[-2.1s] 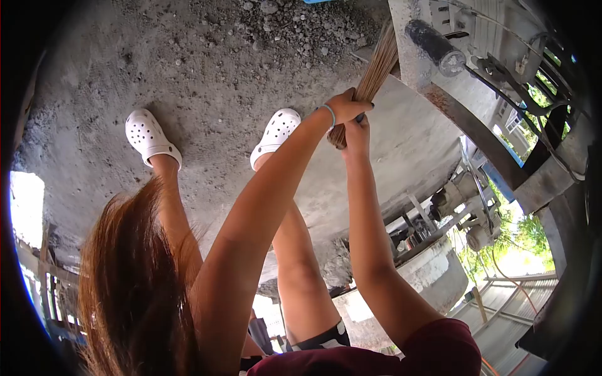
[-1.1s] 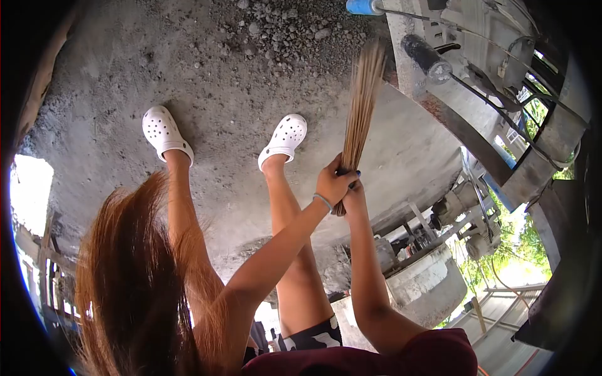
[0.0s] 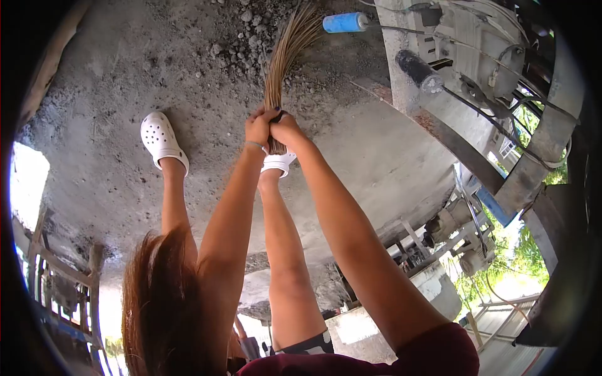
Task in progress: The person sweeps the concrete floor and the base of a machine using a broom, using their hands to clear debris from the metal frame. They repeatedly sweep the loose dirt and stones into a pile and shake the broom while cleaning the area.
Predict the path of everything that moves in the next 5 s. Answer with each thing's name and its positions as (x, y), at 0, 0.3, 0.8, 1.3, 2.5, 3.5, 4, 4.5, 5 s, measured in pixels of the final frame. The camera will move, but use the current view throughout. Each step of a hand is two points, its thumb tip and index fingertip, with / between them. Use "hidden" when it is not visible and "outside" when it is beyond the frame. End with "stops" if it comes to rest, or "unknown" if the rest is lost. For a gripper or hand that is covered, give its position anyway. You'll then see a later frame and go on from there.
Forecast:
brown stick broom: (277, 77) (287, 121) (257, 0) (230, 118) (202, 162) (219, 134) (250, 72) (242, 190) (229, 191)
left hand: (274, 110)/(277, 107) (326, 174)/(318, 160) (264, 30)/(257, 29) (206, 175)/(198, 125) (183, 195)/(181, 179) (168, 129)/(199, 112) (228, 75)/(239, 68) (215, 171)/(238, 164) (201, 193)/(221, 181)
right hand: (262, 120)/(261, 116) (319, 192)/(321, 174) (255, 30)/(244, 35) (186, 170)/(178, 155) (169, 190)/(165, 187) (164, 107)/(168, 103) (224, 84)/(226, 75) (211, 171)/(218, 160) (196, 184)/(195, 176)

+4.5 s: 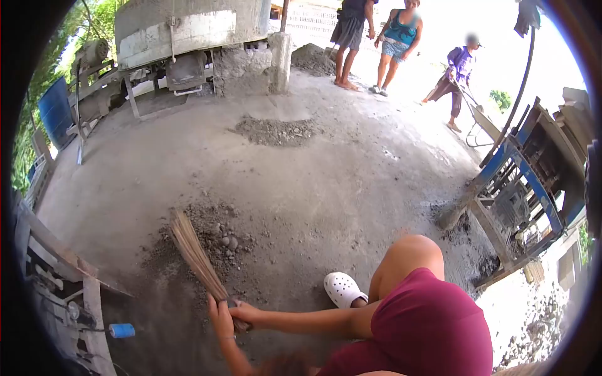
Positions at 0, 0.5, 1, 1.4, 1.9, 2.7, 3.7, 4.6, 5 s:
brown stick broom: (207, 273) (232, 263) (198, 295) (249, 305) (254, 317) (223, 248) (224, 234) (230, 214) (198, 250)
left hand: (222, 302)/(208, 292) (257, 276)/(240, 271) (231, 305)/(212, 308) (283, 318)/(267, 310) (301, 311)/(293, 293) (256, 268)/(254, 252) (251, 254)/(251, 246) (263, 234)/(265, 224) (243, 238)/(233, 224)
right hand: (221, 308)/(218, 308) (259, 285)/(259, 289) (236, 319)/(227, 308) (284, 306)/(286, 307) (297, 310)/(302, 302) (257, 270)/(269, 265) (256, 266)/(261, 260) (274, 251)/(275, 229) (260, 240)/(245, 226)

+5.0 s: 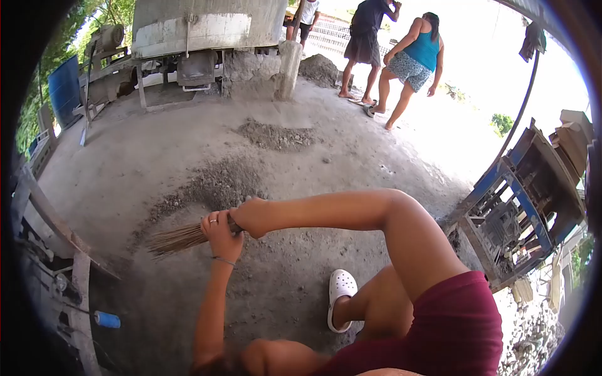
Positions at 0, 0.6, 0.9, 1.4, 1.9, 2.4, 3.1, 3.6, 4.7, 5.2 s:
brown stick broom: (194, 235) (151, 240) (167, 267) (164, 258) (232, 179) (249, 212) (266, 154) (240, 184) (288, 217) (275, 187)
right hand: (254, 231)/(241, 217) (209, 260)/(205, 238) (213, 274)/(208, 260) (187, 265)/(196, 260) (241, 194)/(250, 195) (282, 220)/(286, 212) (269, 168)/(278, 175) (262, 196)/(270, 188) (320, 219)/(325, 213) (285, 210)/(291, 199)

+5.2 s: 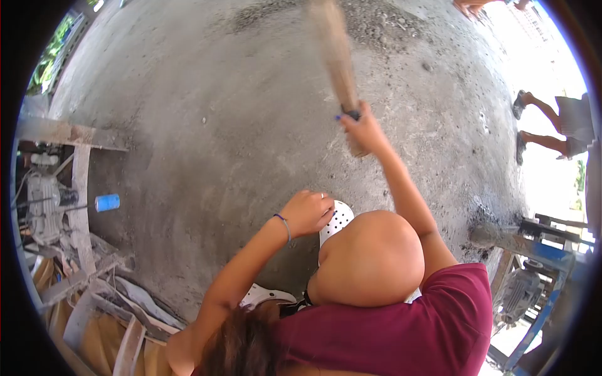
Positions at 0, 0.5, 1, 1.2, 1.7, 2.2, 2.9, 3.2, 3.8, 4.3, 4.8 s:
brown stick broom: (341, 77) (264, 110) (289, 23) (207, 123) (337, 18) (258, 26) (229, 53) (162, 79) (155, 120) (157, 54) (242, 19)
left hand: (330, 214)/(329, 209) (321, 235)/(312, 225) (317, 232)/(305, 223) (325, 214)/(314, 208) (297, 202)/(286, 198) (222, 101)/(216, 103) (232, 101)/(232, 106) (190, 81)/(199, 81) (178, 123)/(166, 131) (172, 72)/(156, 70) (242, 40)/(234, 26)
right hand: (341, 117)/(357, 103) (297, 133)/(282, 118) (291, 83)/(294, 52) (250, 140)/(226, 135) (339, 38)/(340, 27) (247, 67)/(267, 43) (246, 107)/(255, 73) (230, 93)/(215, 61) (211, 118)/(210, 109) (262, 78)/(260, 74) (245, 96)/(242, 93)

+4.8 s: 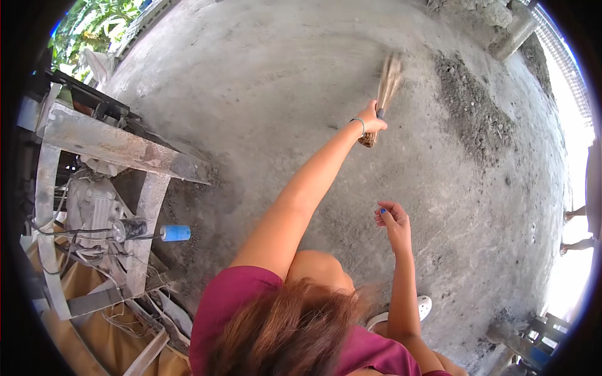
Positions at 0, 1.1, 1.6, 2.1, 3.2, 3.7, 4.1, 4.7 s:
brown stick broom: (383, 98) (417, 80) (310, 185) (352, 180) (465, 128) (418, 213) (499, 194) (461, 356)
left hand: (380, 127)/(370, 99) (410, 110)/(405, 76) (336, 216)/(319, 201) (343, 230)/(331, 210) (341, 217)/(337, 195) (387, 238)/(396, 232) (386, 250)/(394, 242) (482, 236)/(486, 234)
right hand: (384, 211)/(380, 204) (380, 221)/(378, 214) (355, 209)/(355, 199) (364, 215)/(373, 205) (466, 152)/(471, 161) (441, 252)/(450, 241) (500, 225)/(505, 222) (434, 367)/(436, 371)

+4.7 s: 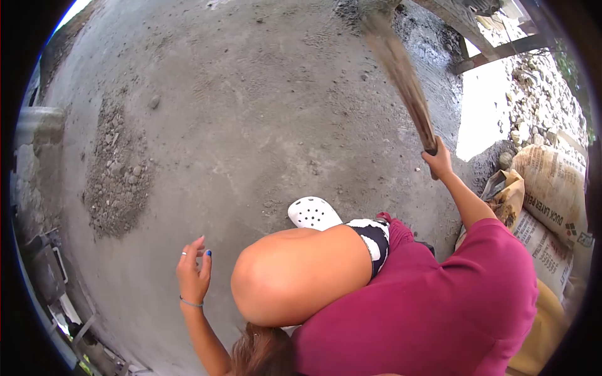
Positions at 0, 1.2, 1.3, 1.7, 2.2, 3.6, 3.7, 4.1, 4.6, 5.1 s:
brown stick broom: (411, 96) (414, 126) (349, 110) (263, 114) (280, 152) (131, 195) (145, 231) (207, 238) (137, 138) (116, 172)
left hand: (207, 254)/(203, 240) (221, 264)/(217, 250) (224, 260)/(220, 245) (213, 263)/(207, 248) (218, 262)/(212, 247) (237, 255)/(235, 242) (252, 258)/(250, 249) (274, 267)/(266, 266) (253, 266)/(250, 262) (256, 260)/(252, 253)
right hand: (423, 152)/(431, 137) (386, 141)/(392, 144) (330, 142)/(345, 138) (283, 165)/(290, 146) (270, 191)/(284, 186) (191, 200)/(181, 181) (211, 222)/(200, 204) (223, 204)/(218, 191) (155, 123)/(155, 107) (139, 149)/(150, 121)

